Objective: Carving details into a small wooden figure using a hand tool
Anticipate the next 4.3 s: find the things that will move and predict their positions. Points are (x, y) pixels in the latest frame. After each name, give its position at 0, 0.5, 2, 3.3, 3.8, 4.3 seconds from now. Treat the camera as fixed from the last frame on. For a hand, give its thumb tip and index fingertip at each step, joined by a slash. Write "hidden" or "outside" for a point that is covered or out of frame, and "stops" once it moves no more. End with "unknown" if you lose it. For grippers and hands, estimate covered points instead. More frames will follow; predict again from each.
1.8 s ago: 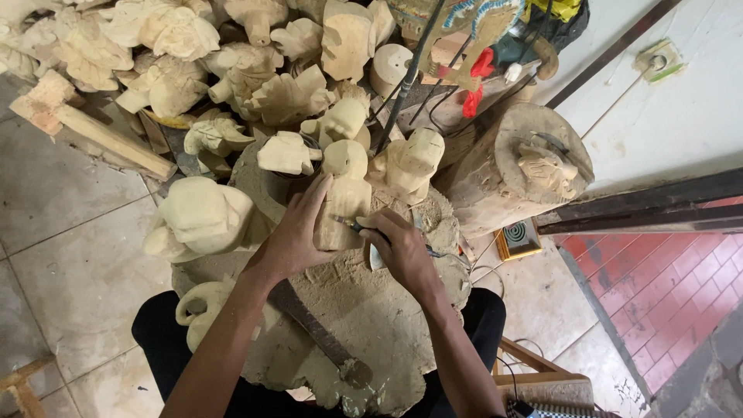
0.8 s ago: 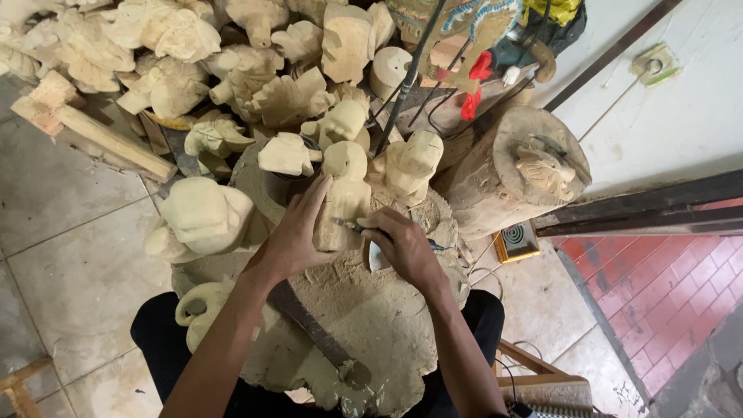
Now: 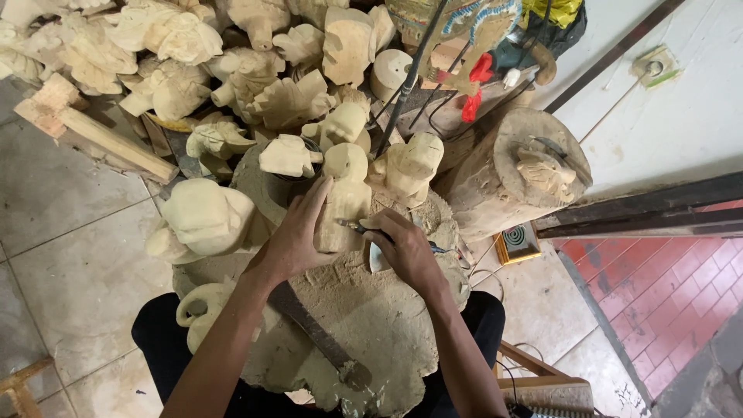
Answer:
right hand: (359, 236)/(363, 232) (356, 238)/(357, 238) (358, 237)/(357, 234) (363, 234)/(363, 231) (352, 245)/(352, 242) (353, 240)/(357, 242)

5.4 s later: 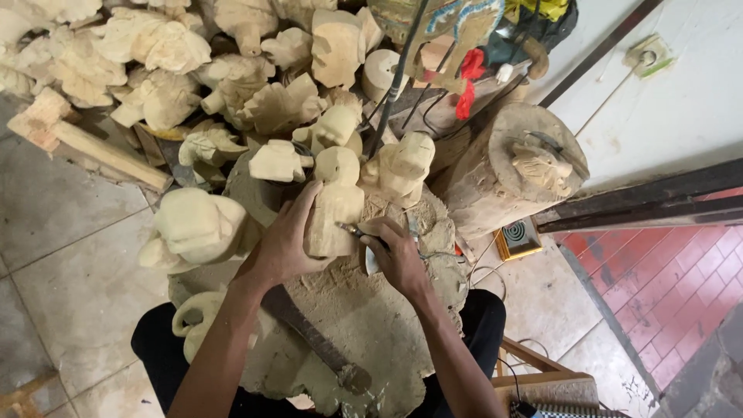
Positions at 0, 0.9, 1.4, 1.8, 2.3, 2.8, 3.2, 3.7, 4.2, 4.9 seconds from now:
small round-headed wooden figure: (334, 206) (335, 208) (337, 213) (343, 224) stops
pen-shaped rotary carving tool: (376, 240) (386, 236) (390, 234) (387, 237) (380, 249) (383, 239) (385, 240) (388, 237) (389, 238) (381, 242)
left hand: (332, 257)/(322, 181) (338, 264)/(321, 179) (338, 269)/(325, 188) (342, 280)/(336, 196) (340, 273)/(329, 187) (338, 273)/(325, 187) (345, 273)/(327, 185) stops
right hand: (359, 237)/(358, 229) (365, 232)/(367, 225) (371, 232)/(374, 227) (367, 233)/(370, 230) (354, 251)/(357, 247) (370, 236)/(369, 230) (370, 239)/(369, 233) (372, 236)/(370, 231) (375, 235)/(372, 230) (367, 242)/(363, 234)

